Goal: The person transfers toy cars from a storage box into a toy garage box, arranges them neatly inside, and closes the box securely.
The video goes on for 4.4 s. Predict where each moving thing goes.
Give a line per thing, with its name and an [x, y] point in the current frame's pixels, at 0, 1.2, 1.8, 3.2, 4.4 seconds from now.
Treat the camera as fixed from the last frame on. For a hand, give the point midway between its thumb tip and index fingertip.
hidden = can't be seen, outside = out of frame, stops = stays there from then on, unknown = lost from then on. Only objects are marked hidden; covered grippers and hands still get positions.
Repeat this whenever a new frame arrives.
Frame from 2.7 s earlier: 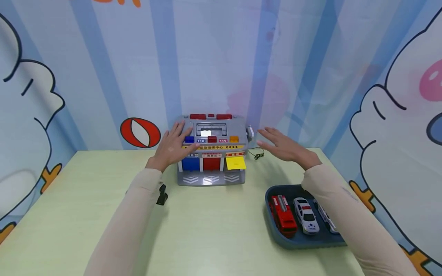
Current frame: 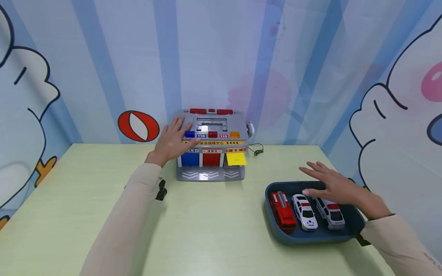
white toy ambulance: [330, 212] [328, 210] [328, 211] [325, 211] [324, 203]
right hand: [295, 178] [309, 202] [308, 206] [311, 215] [312, 208]

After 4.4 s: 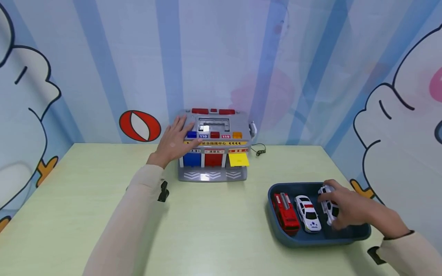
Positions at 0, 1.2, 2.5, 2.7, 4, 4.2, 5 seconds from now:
white toy ambulance: [329, 205] [285, 189] [244, 196] [242, 197] [235, 185] [234, 184] [233, 170]
right hand: [315, 210] [272, 194] [238, 202] [236, 203] [230, 190] [229, 187] [231, 177]

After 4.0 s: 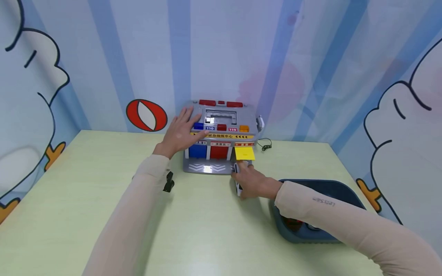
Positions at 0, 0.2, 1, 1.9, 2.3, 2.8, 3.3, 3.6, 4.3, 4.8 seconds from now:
white toy ambulance: [240, 179] [239, 178] [238, 164] [239, 165] stops
right hand: [234, 184] [234, 181] [235, 171] [236, 175] [237, 177] [237, 177] [241, 181] [241, 182] [243, 183] [241, 187]

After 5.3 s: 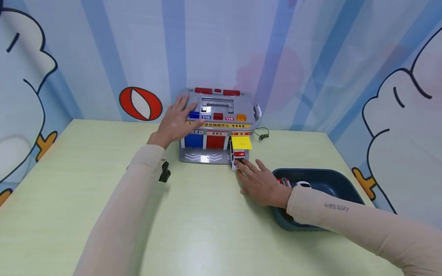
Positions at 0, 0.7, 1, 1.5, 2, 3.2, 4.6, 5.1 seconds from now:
right hand: [237, 179] [237, 173] [236, 171] [235, 166] [234, 163] [234, 157] [247, 149] [238, 158]

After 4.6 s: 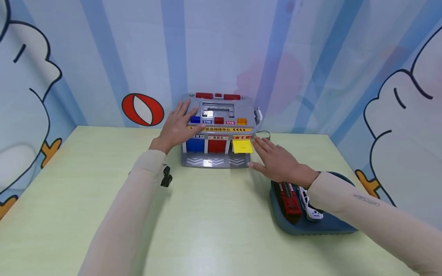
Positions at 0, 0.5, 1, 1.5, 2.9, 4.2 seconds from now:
right hand: [248, 152] [239, 162] [234, 167] [231, 165] [229, 167] unknown

